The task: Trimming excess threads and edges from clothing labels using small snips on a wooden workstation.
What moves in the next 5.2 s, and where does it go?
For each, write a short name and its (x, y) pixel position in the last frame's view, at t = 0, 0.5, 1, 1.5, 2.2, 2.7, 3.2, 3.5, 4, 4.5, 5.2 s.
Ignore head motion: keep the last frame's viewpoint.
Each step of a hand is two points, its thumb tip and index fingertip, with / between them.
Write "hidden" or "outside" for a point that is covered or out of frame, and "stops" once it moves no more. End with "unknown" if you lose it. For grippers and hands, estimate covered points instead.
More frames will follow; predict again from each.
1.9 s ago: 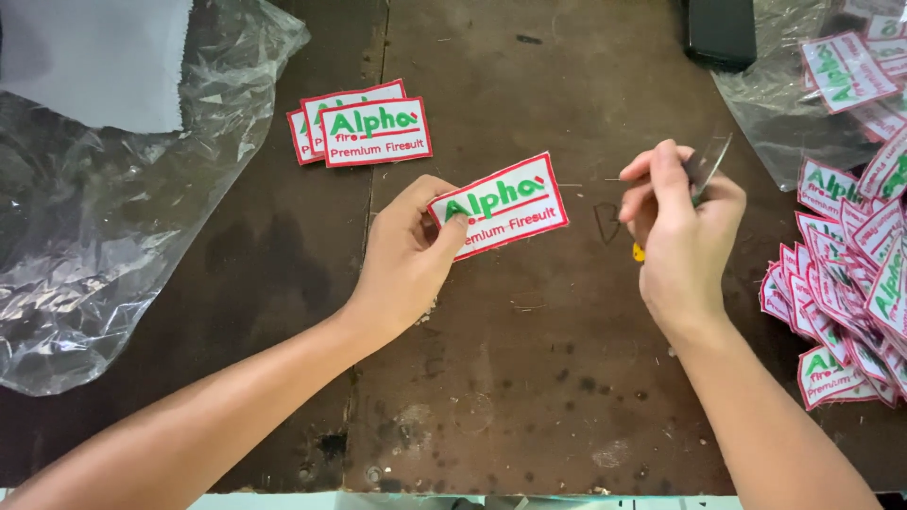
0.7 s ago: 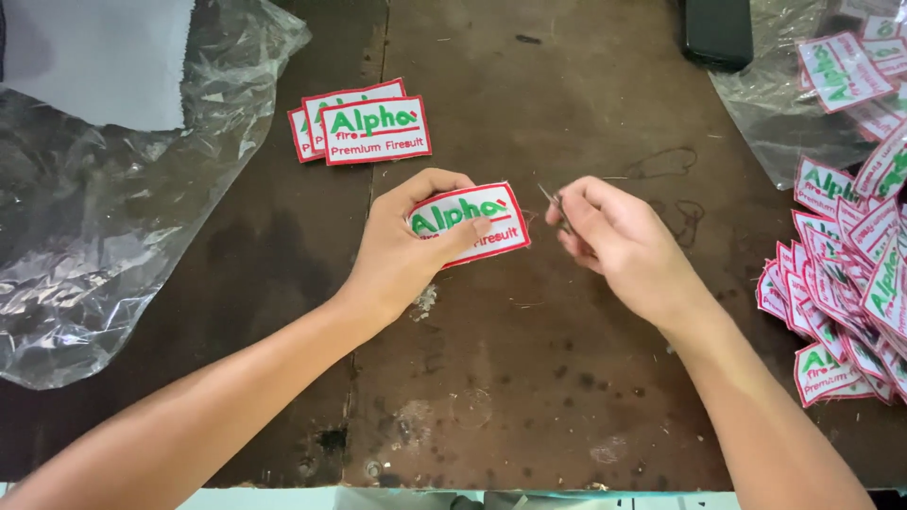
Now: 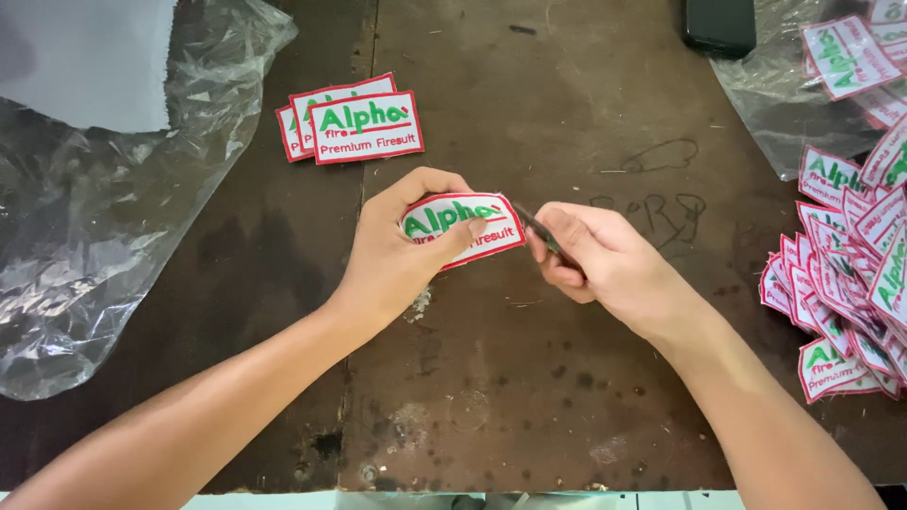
small thread snips with yellow handle: (556, 246) (574, 204) (550, 216) (550, 214) (543, 220) (540, 222) (538, 229) (551, 216) (543, 220) (549, 215) (549, 216)
left hand: (482, 228)/(470, 196) (485, 226)/(478, 199) (489, 233)/(485, 205) (488, 234)/(487, 209) (487, 232)/(481, 205) (486, 228)/(480, 202) (487, 230)/(481, 199) (486, 230)/(486, 200) (490, 233)/(484, 199) (489, 233)/(476, 206) (488, 232)/(478, 205)
right hand: (552, 205)/(536, 260) (548, 213)/(577, 199) (536, 219)/(560, 212) (539, 211)/(561, 223) (526, 221)/(553, 221) (529, 232)/(552, 229) (528, 225)/(554, 238) (536, 220)/(563, 219) (530, 220)/(557, 224) (538, 211)/(566, 225) (536, 212)/(565, 220)

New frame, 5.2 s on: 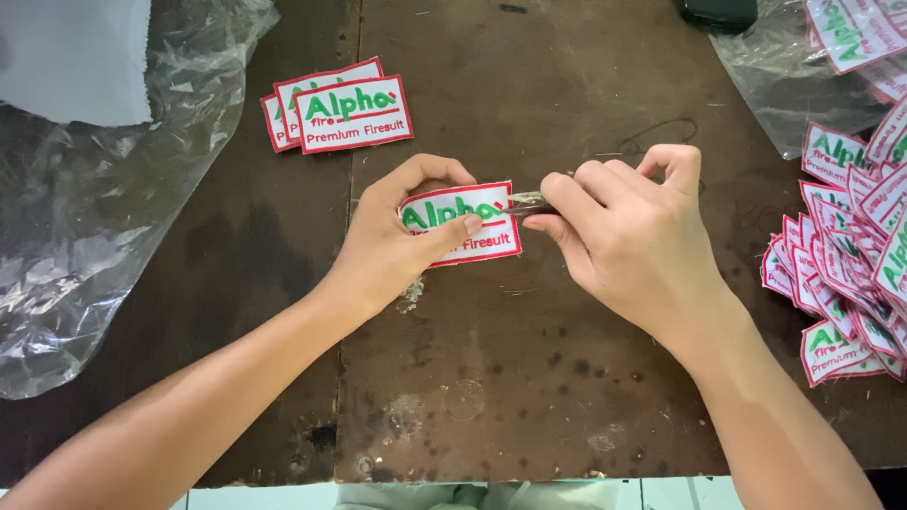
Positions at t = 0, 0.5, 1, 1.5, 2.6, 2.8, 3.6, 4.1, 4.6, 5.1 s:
white Alpha label with red border: (459, 224) (459, 224) (458, 224) (459, 222) (446, 205) (449, 211) (466, 214) (494, 193) (472, 164) (480, 165)
small thread snips with yellow handle: (543, 203) (541, 203) (555, 189) (534, 209) (541, 201) (532, 206) (566, 207) (649, 169) (533, 214) (531, 220)
left hand: (481, 221)/(469, 194) (479, 220)/(468, 193) (477, 221)/(467, 193) (477, 216)/(470, 191) (451, 186)/(433, 186) (457, 193)/(441, 190) (466, 200)/(460, 196) (483, 219)/(490, 195) (465, 196)/(473, 180) (446, 175)/(479, 172)
right hand: (529, 199)/(559, 206) (530, 195)/(560, 204) (536, 200)/(558, 197) (521, 207)/(548, 214) (526, 201)/(559, 212) (523, 201)/(554, 217) (508, 227)/(544, 191) (603, 141)/(585, 181) (526, 232)/(544, 202) (515, 235)/(539, 213)

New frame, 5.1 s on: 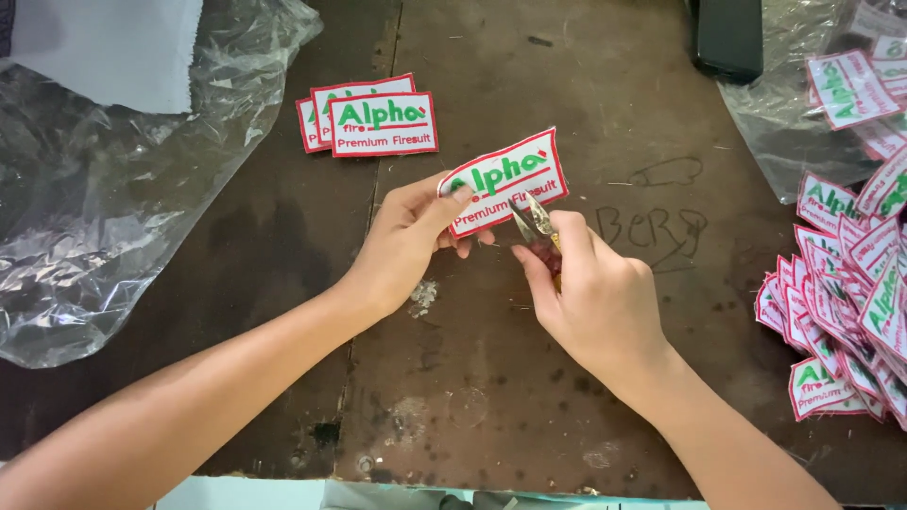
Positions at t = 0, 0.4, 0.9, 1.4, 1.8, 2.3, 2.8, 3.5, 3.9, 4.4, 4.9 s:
white Alpha label with red border: (503, 183) (509, 185) (505, 183) (497, 163) (499, 163) (494, 162) (506, 199) (521, 188) stops
small thread snips with yellow handle: (544, 238) (543, 230) (530, 231) (535, 229) (523, 243) (532, 240) (526, 245) (533, 243) (530, 243) (525, 240) (548, 231)
left hand: (471, 189)/(500, 189) (490, 206)/(512, 210) (484, 202)/(506, 202) (476, 196)/(488, 204) (481, 201)/(493, 210) (476, 200)/(491, 208) (469, 211)/(490, 223) (492, 214)/(496, 207) (494, 218)/(501, 212) (493, 215)/(500, 209) (491, 216)/(501, 199)
right hand: (528, 251)/(552, 233) (530, 245)/(554, 225) (520, 251)/(539, 234) (527, 251)/(546, 231) (514, 258)/(534, 238) (527, 248)/(536, 246) (515, 258)/(536, 240) (516, 252)/(544, 245) (520, 253)/(536, 241) (518, 253)/(534, 241) (543, 246)/(553, 234)

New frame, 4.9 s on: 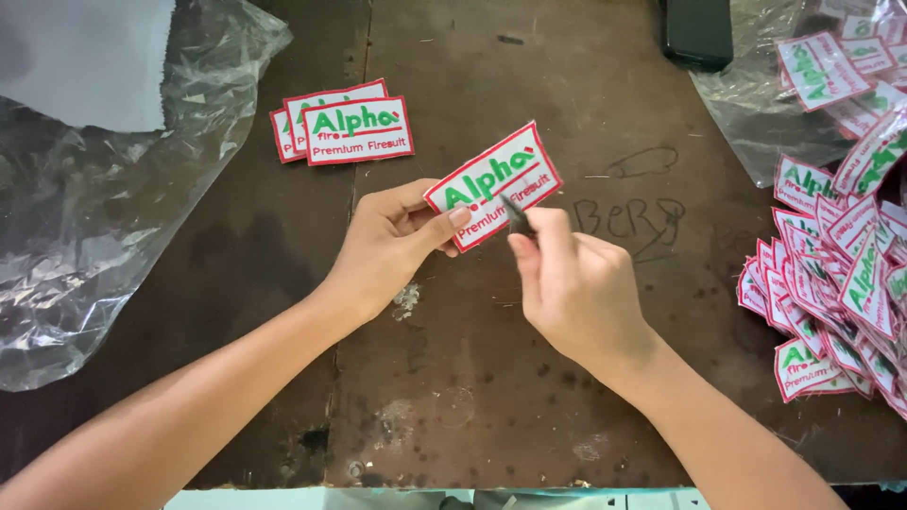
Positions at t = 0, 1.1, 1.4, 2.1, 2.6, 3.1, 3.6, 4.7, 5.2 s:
white Alpha label with red border: (493, 188) (486, 206) (483, 210) (472, 221) stops
small thread snips with yellow handle: (524, 227) (528, 236) (522, 237) (511, 249) (510, 249) (508, 244) (508, 245) (504, 239) (505, 237)
right hand: (520, 241)/(530, 229) (509, 240)/(529, 215) (504, 244)/(528, 221) (491, 253)/(511, 238) (490, 252)/(508, 237) (492, 251)/(510, 230) (492, 252)/(510, 232) (496, 253)/(507, 232) (500, 250)/(505, 236)

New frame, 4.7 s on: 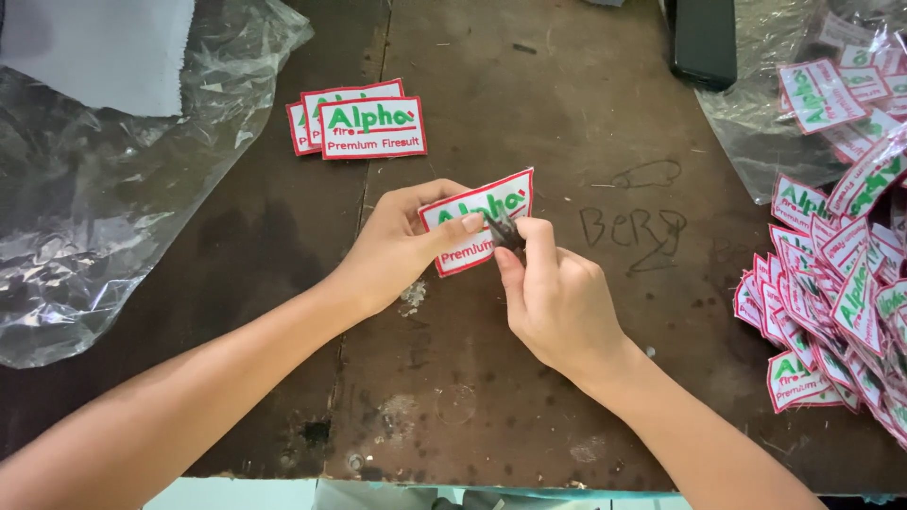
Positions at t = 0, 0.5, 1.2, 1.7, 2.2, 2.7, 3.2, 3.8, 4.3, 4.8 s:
white Alpha label with red border: (478, 221) (484, 219) (506, 205) (505, 202) (505, 203) (502, 203) (498, 210) (493, 207) (491, 201) (491, 198)
left hand: (481, 222)/(488, 205) (486, 227)/(493, 210) (481, 221)/(485, 183) (467, 206)/(479, 184) (465, 209)/(477, 189) (477, 220)/(479, 195) (479, 227)/(480, 198) (478, 223)/(474, 194) stops

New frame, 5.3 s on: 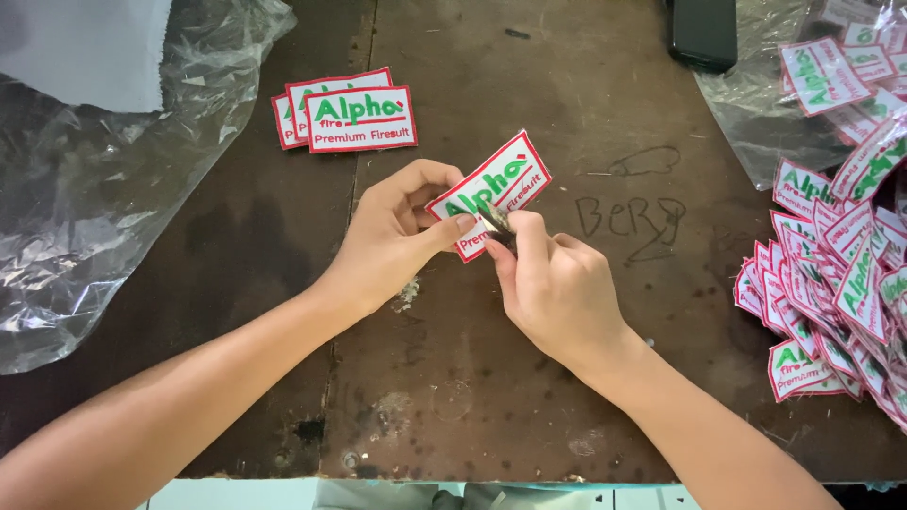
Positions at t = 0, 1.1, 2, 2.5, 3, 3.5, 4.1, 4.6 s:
white Alpha label with red border: (489, 195) (487, 219) (481, 226) (489, 227) (493, 237) (487, 255) (493, 243) (483, 243)
small thread snips with yellow handle: (506, 235) (525, 216) (537, 229) (518, 222) (573, 195) (558, 230) (612, 212) (544, 227)
left hand: (475, 219)/(469, 186) (475, 217)/(473, 188) (462, 199)/(474, 194) (467, 201)/(479, 189) (470, 208)/(484, 200) (480, 222)/(492, 226) (468, 213)/(482, 204) (471, 215)/(482, 203)
right hand: (493, 245)/(511, 228) (511, 233)/(531, 213) (498, 232)/(522, 234) (499, 234)/(525, 206) (554, 206)/(575, 181) (511, 221)/(522, 223) (568, 181)/(569, 205) (522, 225)/(536, 256)

